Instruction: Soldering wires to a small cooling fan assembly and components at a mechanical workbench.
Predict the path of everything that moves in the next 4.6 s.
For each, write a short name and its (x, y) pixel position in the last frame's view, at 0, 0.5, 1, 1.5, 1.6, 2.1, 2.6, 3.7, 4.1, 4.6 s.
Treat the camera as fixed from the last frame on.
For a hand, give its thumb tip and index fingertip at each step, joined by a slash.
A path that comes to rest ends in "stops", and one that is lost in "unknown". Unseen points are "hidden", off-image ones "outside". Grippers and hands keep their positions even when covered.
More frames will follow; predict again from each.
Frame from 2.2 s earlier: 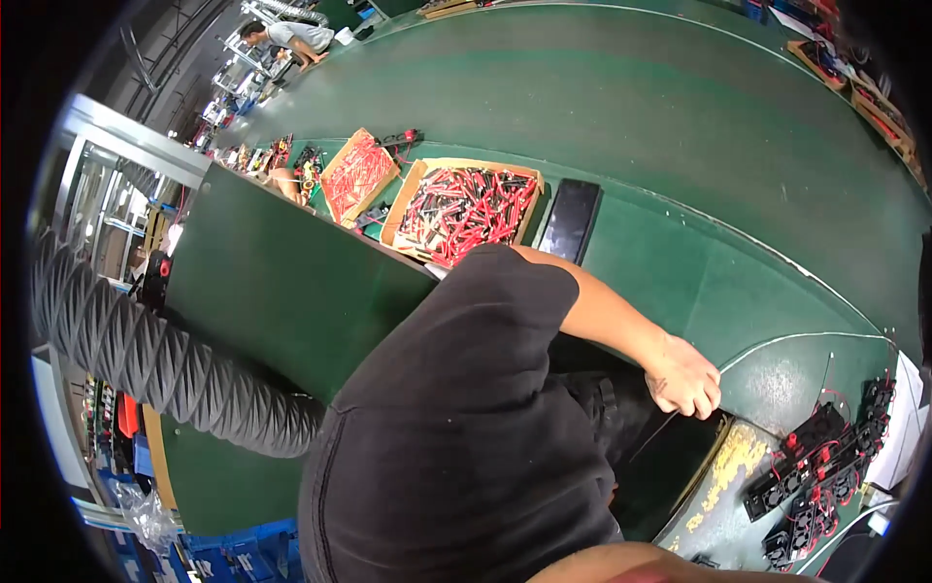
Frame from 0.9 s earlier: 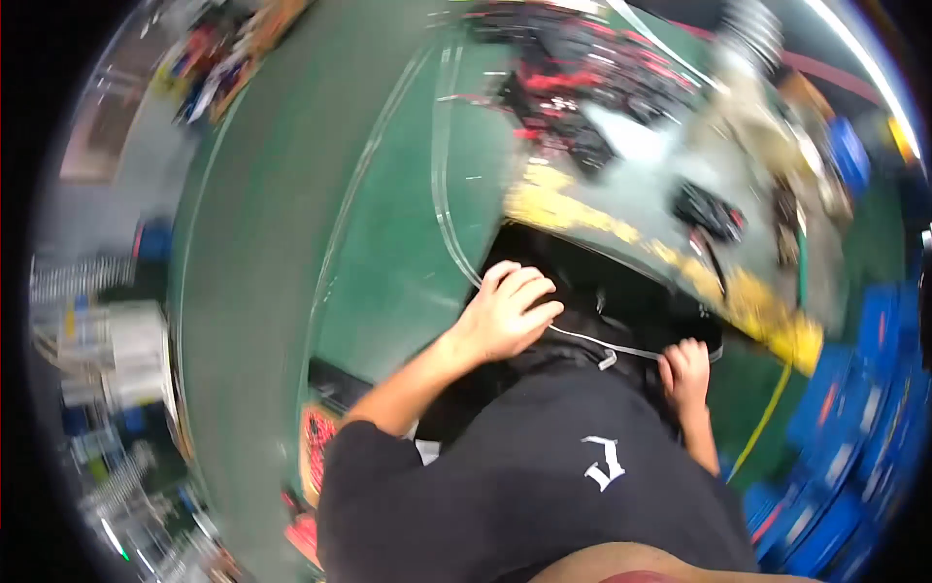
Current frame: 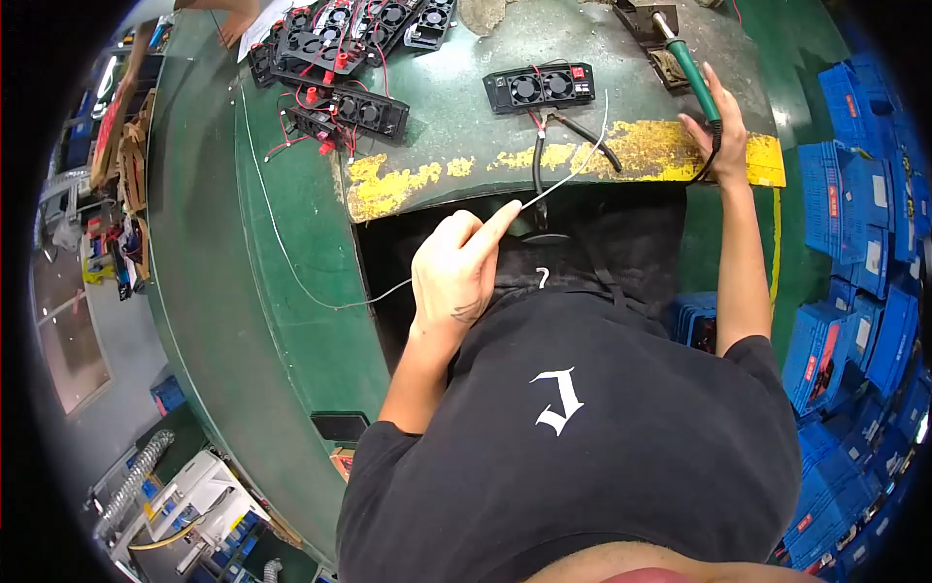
long silver solder wire: (328, 306) (332, 287) (331, 287) (332, 288) (330, 288) (331, 286) (328, 281) (327, 279) stops
green-handled soldering iron: (679, 50) (719, 68) (737, 135) (687, 140) (687, 138) (685, 137) (687, 137) (683, 137) (689, 139) (696, 143)
left hand: (491, 240)/(513, 206) (479, 218)/(498, 183) (476, 227)/(494, 193) (479, 228)/(497, 197) (478, 228)/(495, 197) (477, 229)/(495, 196) (477, 224)/(494, 194) stops
right hand: (697, 103)/(706, 69) (773, 109)/(742, 79) (801, 181)/(767, 143) (756, 171)/(718, 144) stops

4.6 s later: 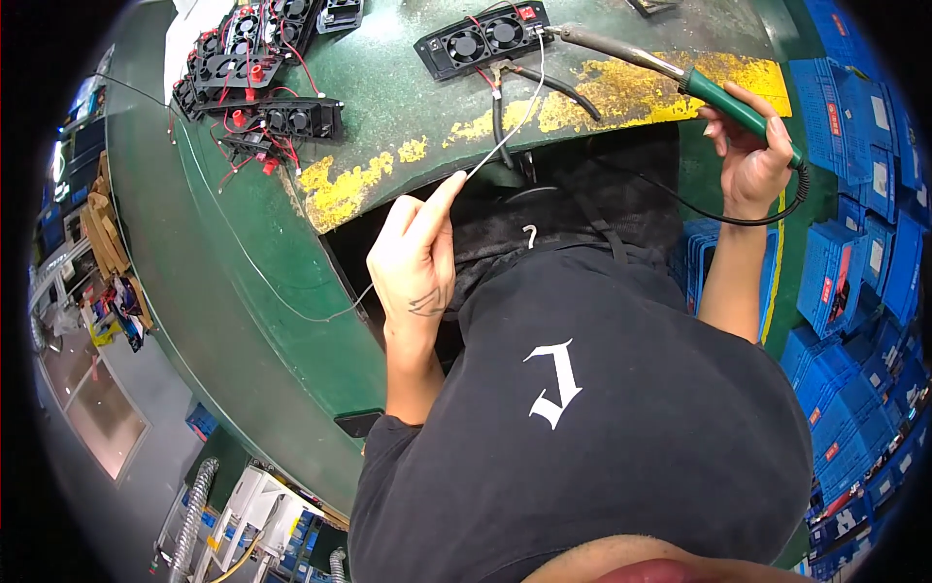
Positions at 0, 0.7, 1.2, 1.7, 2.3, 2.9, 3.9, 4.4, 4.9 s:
long silver solder wire: (300, 315) (301, 311) (300, 308) (298, 309) (277, 308) (247, 334) (272, 371) (265, 366) (257, 362)
green-handled soldering iron: (689, 82) (681, 80) (679, 78) (679, 72) (721, 77) (765, 56) (731, 23) (744, 47) (698, 32)
right hand: (773, 118)/(724, 82) (766, 113)/(717, 80) (767, 112)/(716, 79) (771, 102)/(719, 71) (805, 127)/(754, 83) (826, 107)/(791, 71) (786, 66)/(755, 33) (778, 88)/(755, 59) (745, 68)/(721, 40)

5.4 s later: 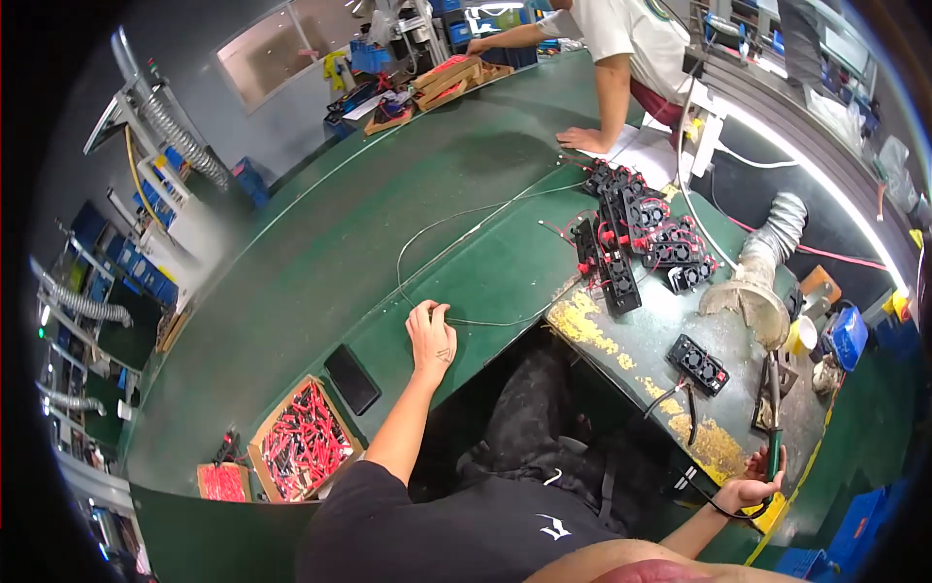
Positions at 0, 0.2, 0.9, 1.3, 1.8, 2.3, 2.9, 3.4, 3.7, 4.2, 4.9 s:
green-handled soldering iron: (775, 433) (788, 397) (806, 397) (810, 345) hidden hidden (827, 369) (797, 456) (746, 478) (739, 458) (739, 457)
short red wire: hidden hidden hidden hidden hidden hidden (297, 410) (586, 322) (696, 371) (710, 380) (710, 382)
left hand: (444, 328)/(445, 309) (444, 331)/(446, 313) (293, 394)/(283, 381) (293, 418)/(280, 417) (312, 419)/(297, 415) (330, 414)/(316, 411) (305, 405)/(302, 406) (575, 317)/(574, 309) (689, 367)/(691, 361) (704, 380)/(707, 375) (704, 384)/(708, 378)
right hand: (782, 472)/(783, 447) (802, 436)/(799, 404) (819, 425)/(814, 404) (850, 315)/(832, 301) (812, 247)/(792, 240) (814, 273)/(798, 262) (834, 343)/(824, 328) (814, 482)/(807, 464) (769, 501)/(754, 488) (760, 478)/(746, 468) (761, 477)/(746, 468)

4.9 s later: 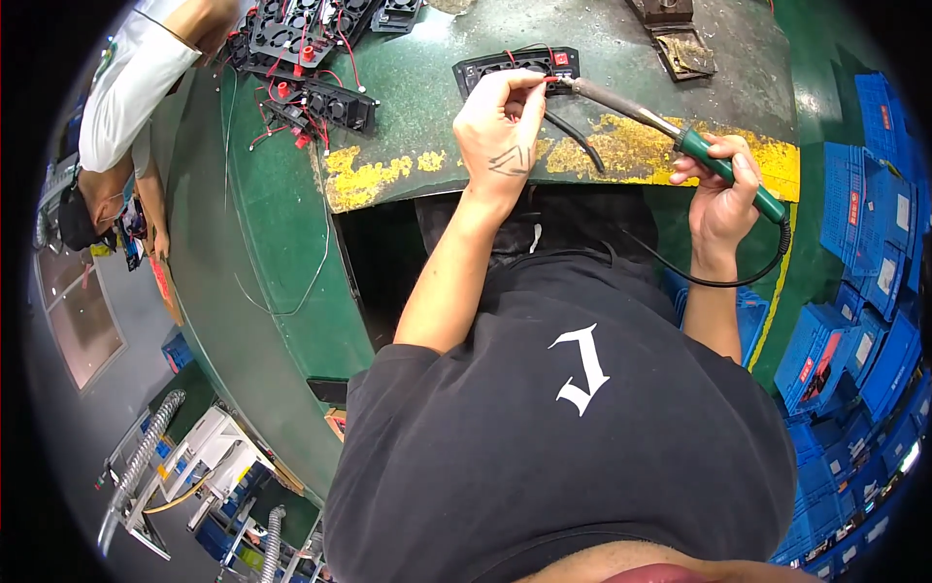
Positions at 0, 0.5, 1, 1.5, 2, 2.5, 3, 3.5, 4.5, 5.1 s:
green-handled soldering iron: (686, 140) (684, 142) (693, 145) (714, 153) (688, 150) (680, 142) (705, 151) (724, 158) (725, 158) (694, 166)
short red wire: (548, 80) (551, 80) (552, 80) (551, 82) (553, 79) (553, 80) (553, 80) (551, 79) (530, 75) (554, 93)
right hand: (741, 158)/(709, 151) (740, 158)/(709, 151) (746, 161)/(716, 153) (759, 171)/(737, 161) (741, 165)/(714, 159) (735, 155)/(705, 149) (754, 169)/(730, 161) (764, 180)/(748, 168) (763, 182)/(748, 168) (746, 186)/(720, 179)

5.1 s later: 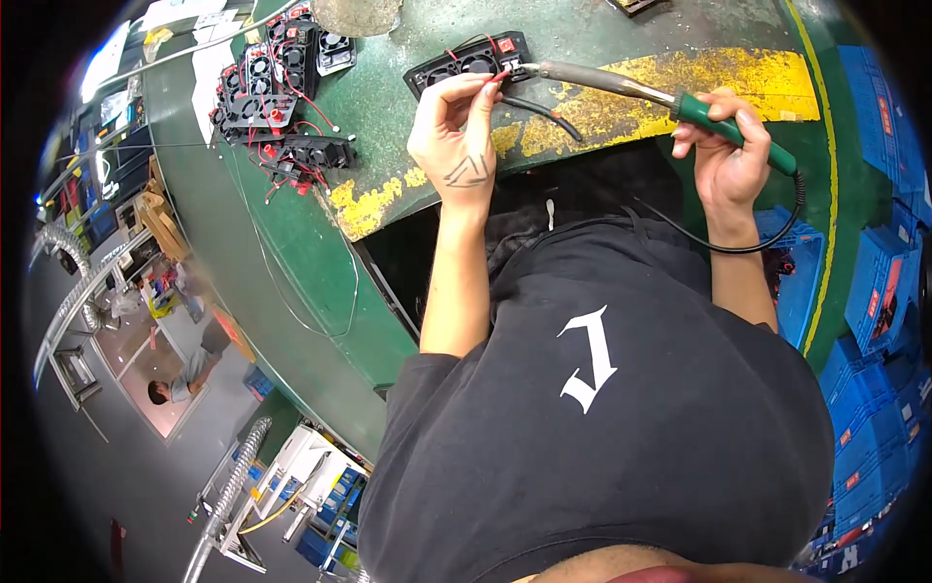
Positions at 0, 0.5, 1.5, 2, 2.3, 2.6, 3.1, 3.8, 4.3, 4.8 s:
green-handled soldering iron: (681, 106) (662, 100) (661, 103) (659, 102) (660, 100) (662, 100) (662, 99) (660, 99) (661, 101) (684, 105)
right hand: (747, 115)/(714, 114) (728, 109)/(692, 108) (731, 114)/(694, 118) (729, 109)/(691, 112) (731, 108)/(693, 110) (733, 110)/(694, 111) (732, 108)/(694, 109) (733, 108)/(695, 109) (734, 112)/(696, 113) (752, 117)/(717, 117)

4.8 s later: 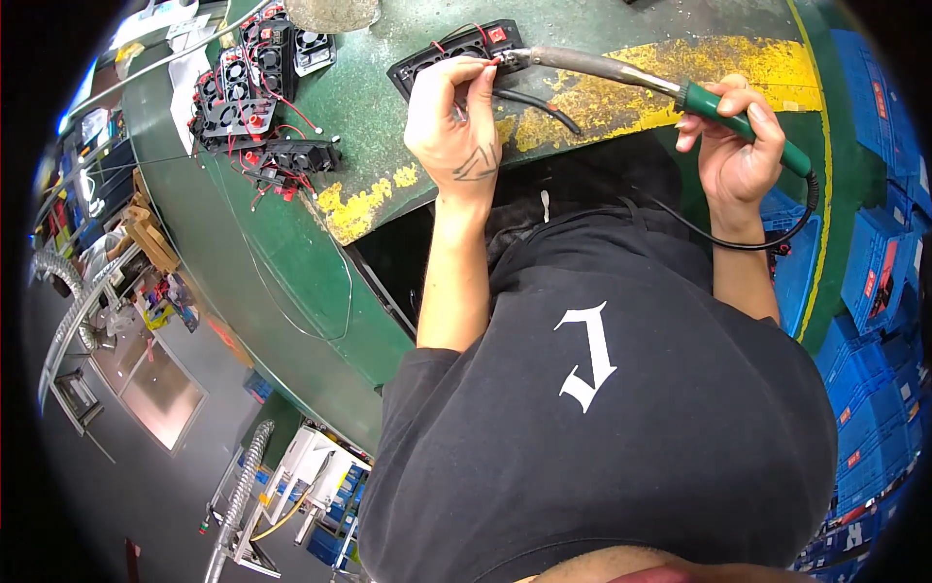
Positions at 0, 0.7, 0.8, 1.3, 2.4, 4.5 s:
green-handled soldering iron: (687, 96) (717, 67) (714, 65) (711, 65) (713, 62) (760, 55)
short red wire: (491, 63) (491, 64) (491, 65) (489, 66) (458, 75) (439, 134)
left hand: (489, 68)/(482, 67) (487, 72)/(479, 71) (489, 72)/(481, 71) (482, 76)/(472, 74) (440, 82)/(425, 80) (372, 217)/(354, 213)
right hand: (759, 110)/(722, 109) (773, 84)/(749, 78) (772, 83)/(747, 77) (773, 87)/(747, 78) (783, 89)/(750, 79) (810, 96)/(791, 79)

